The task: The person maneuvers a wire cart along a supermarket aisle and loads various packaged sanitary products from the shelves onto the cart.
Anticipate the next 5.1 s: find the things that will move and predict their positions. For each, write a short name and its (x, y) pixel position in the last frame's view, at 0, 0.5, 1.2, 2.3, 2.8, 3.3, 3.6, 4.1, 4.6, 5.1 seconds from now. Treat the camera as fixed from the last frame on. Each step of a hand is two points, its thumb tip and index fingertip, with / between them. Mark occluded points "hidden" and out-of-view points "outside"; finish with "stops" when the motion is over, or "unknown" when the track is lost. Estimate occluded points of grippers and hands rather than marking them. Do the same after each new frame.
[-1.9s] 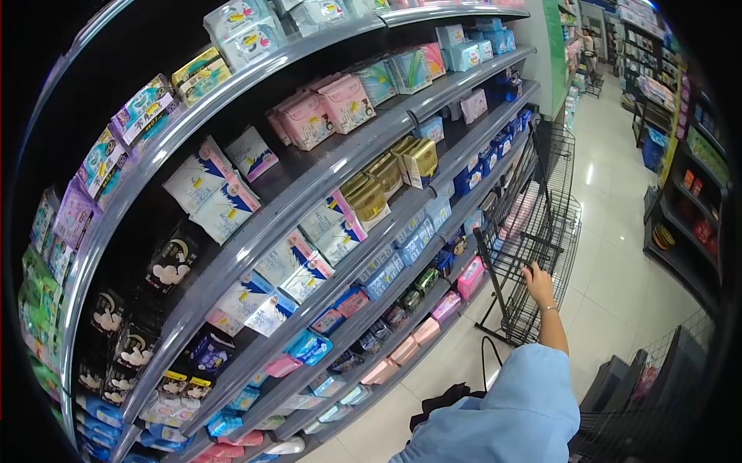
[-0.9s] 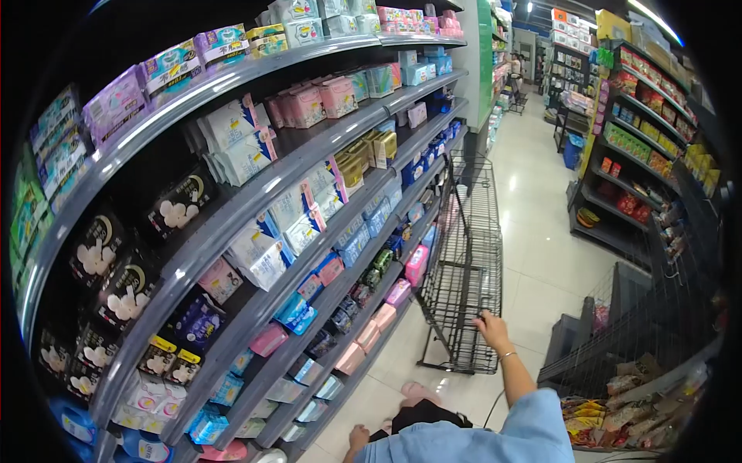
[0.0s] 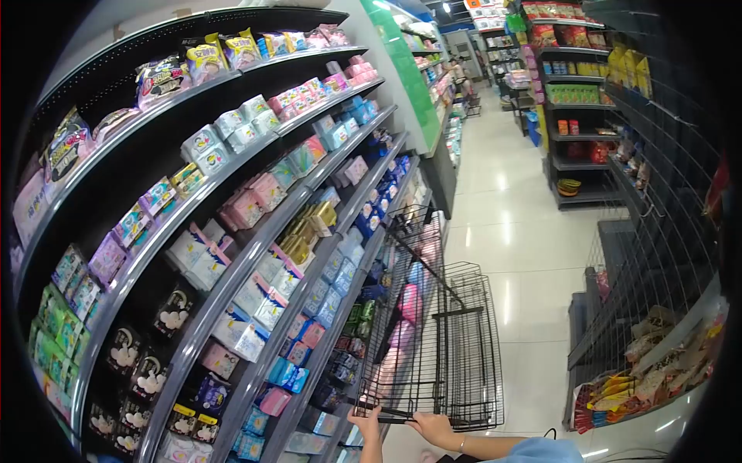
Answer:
black wire shopping cart: (423, 324) (401, 353) (384, 379) (349, 429) (333, 442) (339, 443) (332, 443) (322, 446) (327, 448) (320, 452)
left hand: (379, 406)/(353, 406) (355, 427)/(345, 422) (342, 441)/(331, 440) outside outside outside outside outside outside outside
right hand: (407, 424)/(421, 422) (376, 447)/(388, 448) outside outside outside outside outside stops

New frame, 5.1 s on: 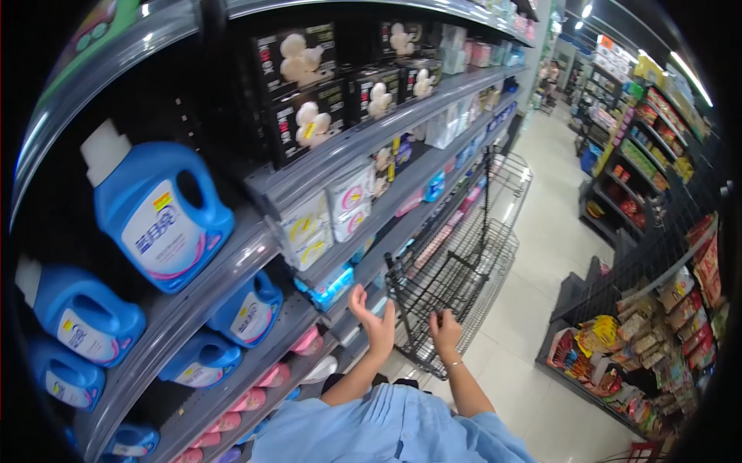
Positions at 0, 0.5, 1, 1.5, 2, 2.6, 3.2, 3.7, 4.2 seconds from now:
white ABC pad pack with yellow mark: (301, 223) (301, 223) (306, 227) (379, 285) (433, 264) (412, 274) stops
white ABC pad pack with yellow mark: (311, 250) (311, 250) (311, 250) (311, 250) (311, 250) (311, 250) (305, 236) (354, 280) (463, 288)
left hand: (386, 299)/(351, 288) (316, 246)/(274, 238) (313, 237)/(273, 231) (383, 303)/(339, 296) (378, 318)/(334, 309) (332, 288)/(284, 281) (317, 249)/(271, 247) (369, 289)/(326, 288) (425, 325)/(396, 300)
right hand: (431, 315)/(439, 316) (334, 263)/(341, 233) (329, 267)/(334, 242) (387, 306)/(383, 283) (429, 264)/(444, 260) (408, 278)/(412, 277) (437, 294)/(444, 284) (411, 324)/(416, 298) (463, 292)/(481, 290)

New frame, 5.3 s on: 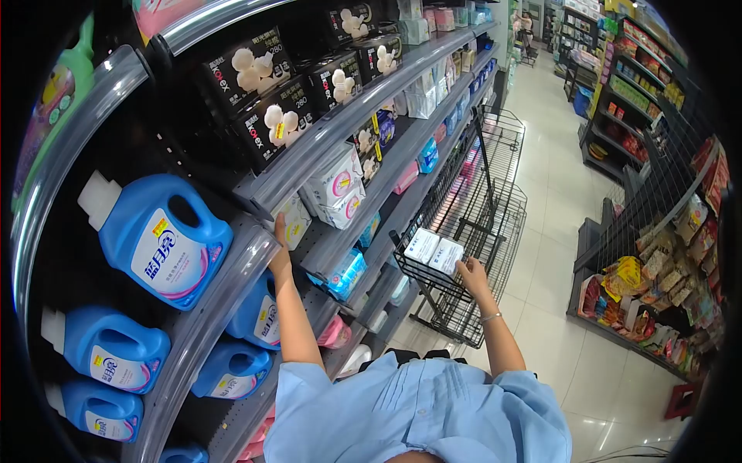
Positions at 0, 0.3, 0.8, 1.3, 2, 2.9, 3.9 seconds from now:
white ABC pad pack with yellow mark: (292, 220) (291, 218) (317, 254) (452, 286) (472, 259) (470, 269) (470, 269)
left hand: (284, 217)/(269, 215) (284, 223)/(270, 222) (332, 274)/(284, 282) (438, 320)/(414, 290) (420, 326)/(399, 304) (383, 264)/(352, 248) (352, 197)/(298, 195)
right hand: (456, 262)/(468, 257) (468, 260)/(474, 256) (468, 270)/(471, 261) (462, 291)/(466, 272) (479, 256)/(489, 247) (487, 272)/(497, 262) (544, 268)/(546, 258)

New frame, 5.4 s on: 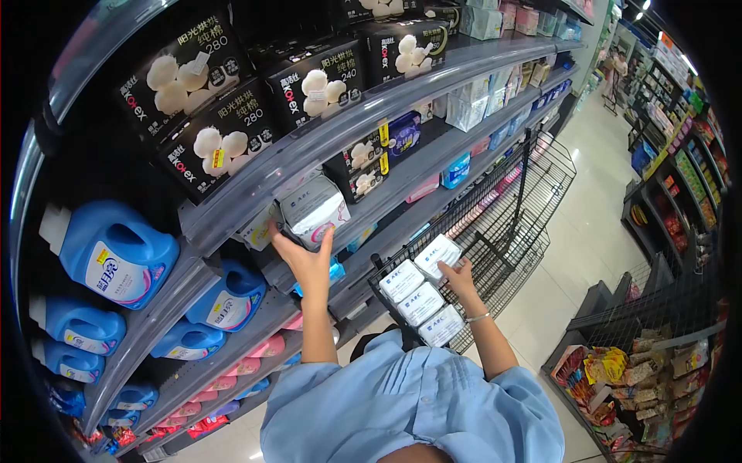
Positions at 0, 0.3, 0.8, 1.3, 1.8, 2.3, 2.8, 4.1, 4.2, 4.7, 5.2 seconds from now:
white ABC pad pack with pink mark: (315, 212) (315, 207) (373, 261) (478, 279) (463, 281) (465, 281) (473, 277) stops
black pad pack with yellow tag: (359, 153) (359, 153) (359, 153) (359, 153) (359, 153) (359, 153) (369, 149) (499, 247) (509, 237) (480, 226) (474, 229)
left hand: (330, 233)/(273, 224) (331, 229)/(274, 211) (391, 279)/(330, 268) (467, 317)/(452, 278) (459, 319)/(447, 287) (375, 162)/(326, 150) (375, 154)/(319, 146) (483, 291)/(469, 260) (485, 294)/(476, 259) (480, 293)/(479, 256) (471, 298)/(477, 260)
right hand: (441, 262)/(461, 256) (455, 273)/(468, 268) (455, 295)/(464, 270) (484, 287)/(502, 278) (468, 287)/(487, 280) (475, 296)/(487, 284) (474, 299)/(480, 287) (508, 253)/(495, 245) (516, 241)/(510, 235) (483, 222)/(495, 230) (478, 223)/(485, 227)

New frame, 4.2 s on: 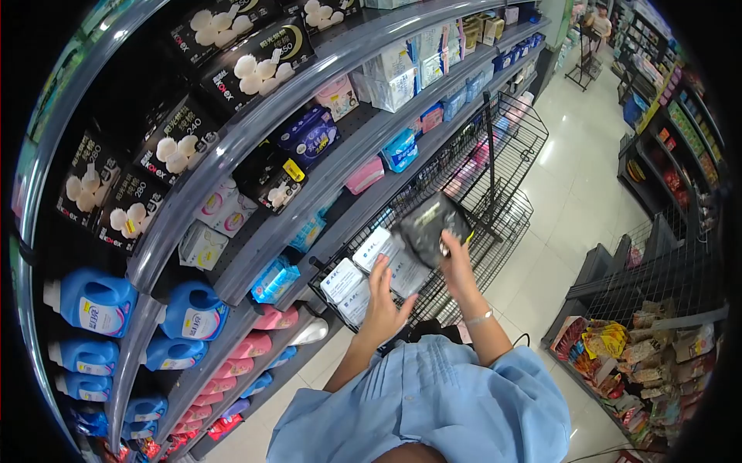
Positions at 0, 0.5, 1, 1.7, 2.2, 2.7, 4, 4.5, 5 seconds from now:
black pad pack with yellow tag: (434, 229) (420, 213) (416, 216) stops
black pad pack with yellow tag: (276, 186) (276, 186) (276, 186) (275, 183) (271, 184) (449, 235) (450, 240) stops
dark purple pad pack: (308, 134) (308, 134) (308, 134) (308, 134) (308, 134) (308, 134) (308, 134) (311, 133) (490, 214)
left hand: (411, 295)/(384, 263) (422, 287)/(417, 248) (413, 293)/(417, 252) (287, 188)/(244, 182) (291, 202)/(260, 198) (452, 272)/(432, 252) (352, 194)/(322, 173) (307, 156)/(292, 132) (470, 242)/(474, 221)
right hand: (444, 233)/(445, 223) (423, 208)/(446, 212) (421, 209)/(437, 210) (445, 241)/(456, 233) (443, 259)/(453, 248) (467, 252)/(479, 225) (466, 238)/(470, 228) (487, 287)/(502, 278) (515, 266)/(529, 252)

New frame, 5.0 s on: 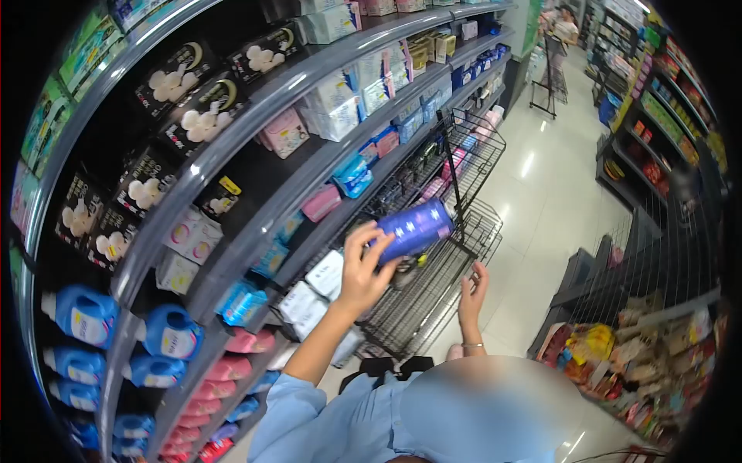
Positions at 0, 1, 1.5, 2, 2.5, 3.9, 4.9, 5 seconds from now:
black wire shopping cart: (417, 243) (417, 243) (417, 243) (404, 231) (400, 232) (402, 228) (397, 231) (395, 229)
dark purple pad pack: (412, 229) (462, 290) (410, 194) (391, 194) stops
light pink pad pack: (284, 133) (284, 133) (284, 133) (284, 133) (284, 133) (426, 137) (413, 146) (413, 146)
left hand: (395, 258)/(390, 237) (457, 316)/(432, 297) (437, 312)/(418, 307) (393, 302)/(388, 312) (391, 300)/(395, 303) stops
right hand: (465, 279)/(479, 263) (478, 297)/(469, 268) (423, 203)/(418, 177) (403, 198)/(391, 178) (384, 182)/(373, 158) (417, 155)/(437, 123) (392, 149)/(389, 130) (348, 153)/(338, 136)

